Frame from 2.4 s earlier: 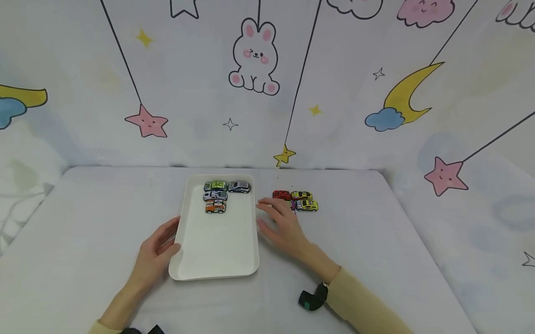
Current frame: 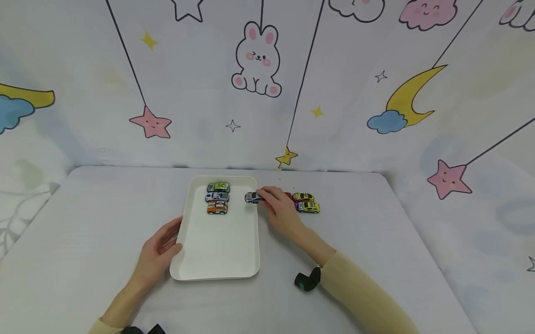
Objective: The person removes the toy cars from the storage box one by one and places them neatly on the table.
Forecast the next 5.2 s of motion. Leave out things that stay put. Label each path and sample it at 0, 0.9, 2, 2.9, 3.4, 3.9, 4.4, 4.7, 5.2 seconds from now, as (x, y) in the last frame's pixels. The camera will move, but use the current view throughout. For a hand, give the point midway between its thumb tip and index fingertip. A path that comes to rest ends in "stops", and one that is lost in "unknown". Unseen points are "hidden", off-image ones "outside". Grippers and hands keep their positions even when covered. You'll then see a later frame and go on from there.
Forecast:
silver and purple toy car: (255, 198) (285, 208) (308, 217) stops
right hand: (259, 198) (295, 212) (314, 218) (314, 217) (300, 222) (243, 231) (222, 209) stops

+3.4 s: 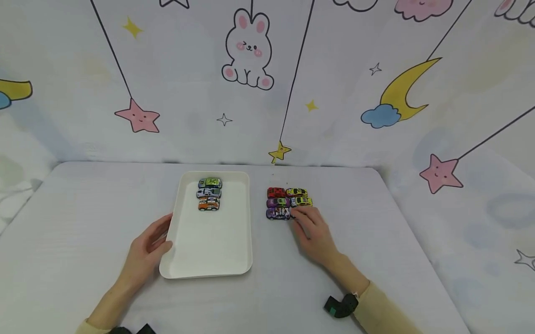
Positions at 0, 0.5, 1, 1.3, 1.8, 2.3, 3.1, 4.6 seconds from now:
orange and white toy car: (208, 204) (208, 204) (208, 204) (209, 205) (211, 207) (212, 208) (221, 194) (320, 189)
right hand: (293, 219) (235, 228) (214, 206) (214, 205) (216, 207) (217, 208) (228, 196) (329, 191)

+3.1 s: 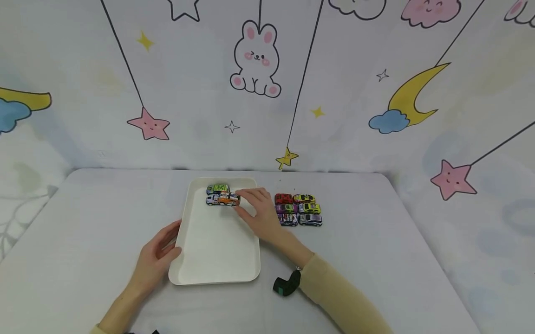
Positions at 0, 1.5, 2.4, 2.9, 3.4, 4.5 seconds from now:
orange and white toy car: (229, 199) (327, 195) (325, 199) stops
right hand: (236, 202) (337, 197) (335, 199) (335, 199) (342, 198) (249, 214)

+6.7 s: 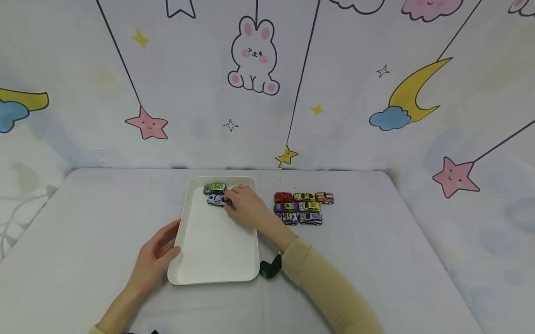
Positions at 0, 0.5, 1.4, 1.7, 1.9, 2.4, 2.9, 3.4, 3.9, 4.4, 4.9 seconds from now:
light blue toy car: (218, 200) (218, 201) (244, 198) (264, 203) (274, 206) (301, 204) (327, 205) (333, 207) stops
right hand: (226, 204) (226, 205) (253, 202) (273, 207) (284, 209) (310, 208) (337, 206) (345, 206) (342, 209) stops

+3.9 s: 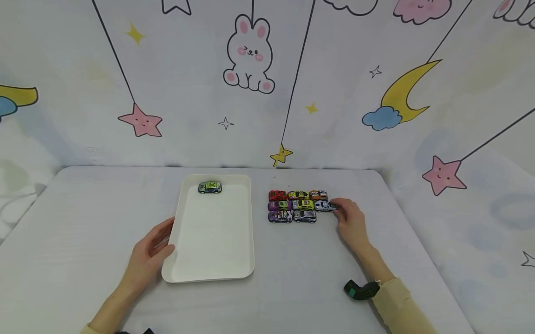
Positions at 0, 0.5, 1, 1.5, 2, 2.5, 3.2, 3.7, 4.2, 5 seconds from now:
lime green toy car: (210, 187) (210, 187) (210, 187) (210, 187) (210, 187) (210, 187) (211, 188) (213, 191) (215, 190) (253, 207)
right hand: (336, 207) (335, 207) (332, 207) (276, 225) (236, 227) (223, 207) (216, 192) (219, 193) (224, 194) (262, 211)

